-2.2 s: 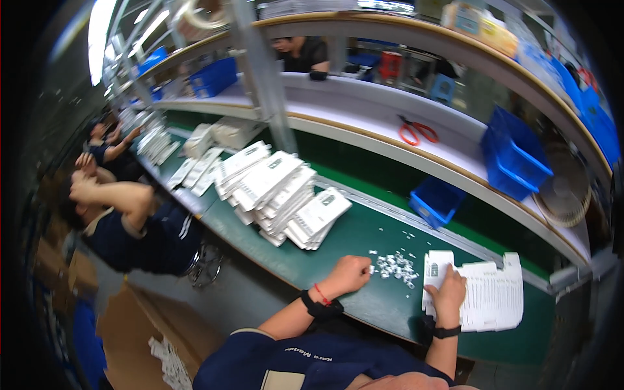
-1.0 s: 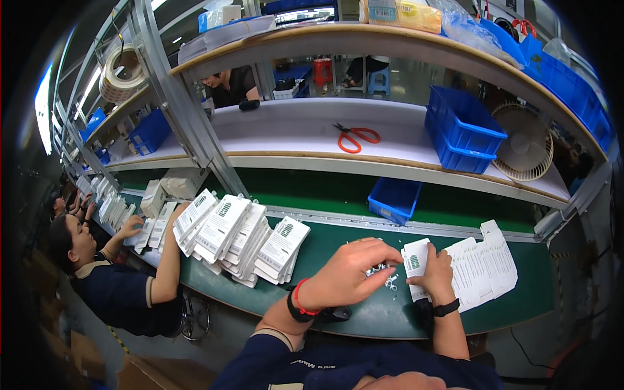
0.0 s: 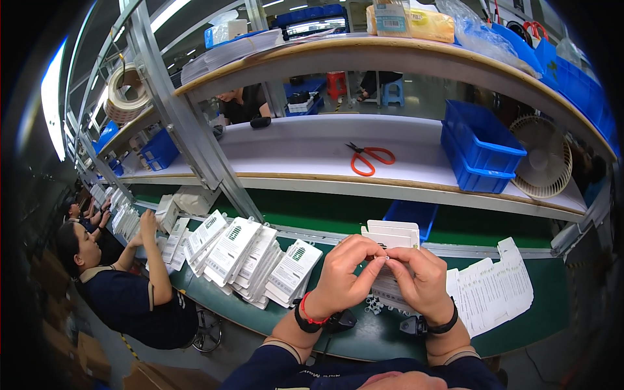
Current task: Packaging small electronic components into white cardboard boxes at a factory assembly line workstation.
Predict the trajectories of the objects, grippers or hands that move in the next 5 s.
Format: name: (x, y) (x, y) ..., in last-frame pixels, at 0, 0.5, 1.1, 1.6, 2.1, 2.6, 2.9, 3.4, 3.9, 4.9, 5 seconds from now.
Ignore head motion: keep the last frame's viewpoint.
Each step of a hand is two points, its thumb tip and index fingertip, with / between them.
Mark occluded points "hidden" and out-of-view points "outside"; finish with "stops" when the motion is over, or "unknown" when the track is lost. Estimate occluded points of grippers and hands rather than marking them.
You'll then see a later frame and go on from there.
white cardboard battery box with green logo: (392, 261) (395, 257) (386, 264) (382, 261) (382, 281) (387, 305) (384, 304) (343, 271) (338, 307) (396, 287) (400, 280)
small white plastic hang hook: (386, 257) (388, 254) (374, 238) (383, 258) (392, 280) (413, 293) (414, 280) (370, 286) (317, 289) (394, 254) (404, 241)
left hand: (381, 258)/(380, 254) (384, 260)/(383, 251) (371, 241)/(369, 239) (377, 251)/(374, 248) (384, 281)/(383, 275) (394, 307)/(395, 248) (387, 302)/(384, 261) (336, 266)/(320, 260) (276, 354)/(374, 254) (362, 334)/(395, 274) (381, 329)/(388, 278)
right hand: (391, 262)/(391, 253) (395, 257)/(398, 255) (388, 262)/(386, 228) (381, 279)/(383, 238) (397, 283)/(398, 276) (410, 297)/(422, 296) (414, 278)/(425, 282) (388, 276)/(384, 271) (375, 311)/(378, 306) (398, 304)/(390, 300) unknown

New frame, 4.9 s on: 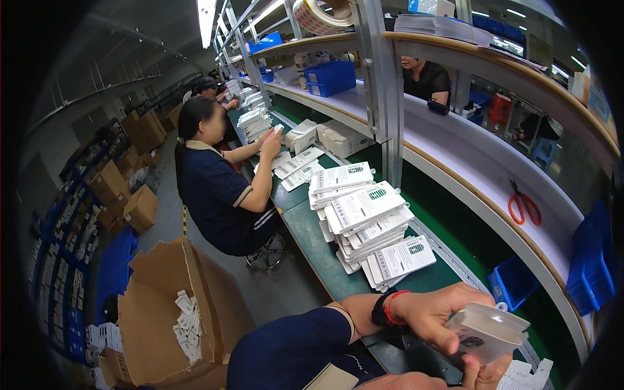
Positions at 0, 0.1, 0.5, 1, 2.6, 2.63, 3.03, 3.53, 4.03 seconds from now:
white cardboard battery box with green logo: (483, 336) (495, 332) (495, 335) (494, 334) (501, 327) stops
small white plastic hang hook: (502, 307) (521, 302) (519, 305) (518, 306) (527, 298) (524, 296) stops
left hand: (448, 361)/(495, 325) (454, 365)/(483, 324) (466, 352)/(471, 336) (470, 351)/(469, 337) (484, 344)/(481, 330) (483, 342)/(480, 329) (481, 340)/(476, 329) stops

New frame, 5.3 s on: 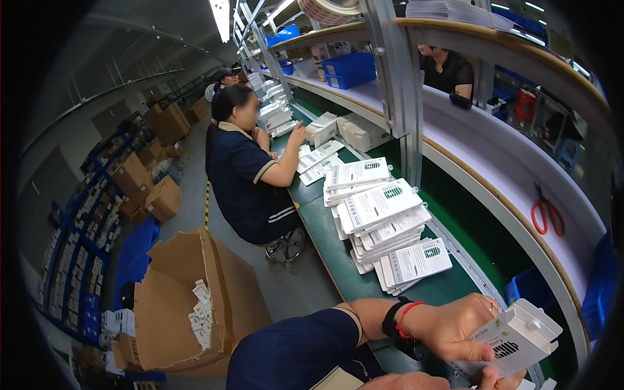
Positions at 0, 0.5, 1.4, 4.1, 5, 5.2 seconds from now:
left hand: (486, 360)/(477, 348) (479, 367)/(482, 346) (485, 365)/(484, 350) (482, 359)/(496, 345) stops
right hand: (482, 368)/(489, 356) (477, 371)/(483, 360) (477, 374)/(480, 368) (481, 368)/(483, 364) (481, 367)/(483, 360) unknown

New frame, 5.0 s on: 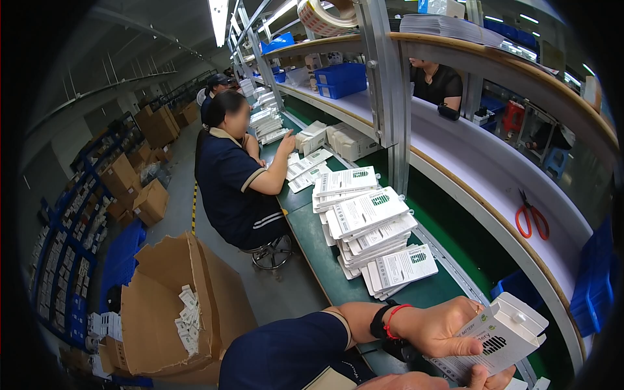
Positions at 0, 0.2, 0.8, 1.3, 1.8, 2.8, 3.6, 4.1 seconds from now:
white cardboard battery box with green logo: (491, 341) (494, 344) (490, 344) (512, 347) (496, 319) (494, 332) (485, 315) (503, 335)
small white plastic hang hook: (519, 317) (522, 319) (513, 320) (543, 327) (518, 292) (506, 330) hidden hidden
left hand: (472, 358)/(486, 342) (473, 361)/(486, 344) (462, 358)/(498, 328) (470, 362)/(464, 355) (483, 344)/(497, 270) (474, 353)/(515, 302) (476, 340)/(518, 318) (472, 346)/(519, 302)

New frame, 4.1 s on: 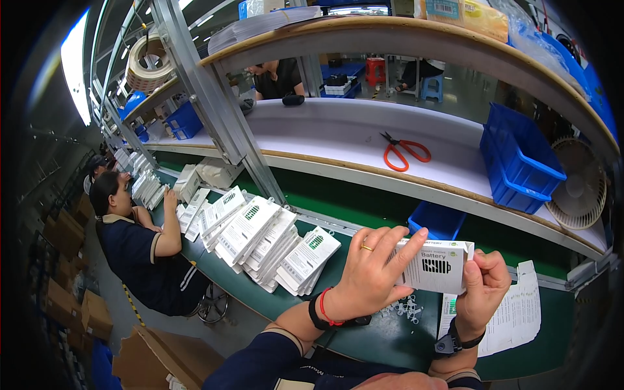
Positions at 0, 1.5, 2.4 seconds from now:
white cardboard battery box with green logo: (429, 265) (325, 245) (297, 249)
left hand: (408, 289)/(422, 231) (338, 262)/(313, 232) (331, 242)/(333, 235)
right hand: (465, 265)/(470, 262) (442, 249)/(463, 216) (443, 267)/(459, 232)

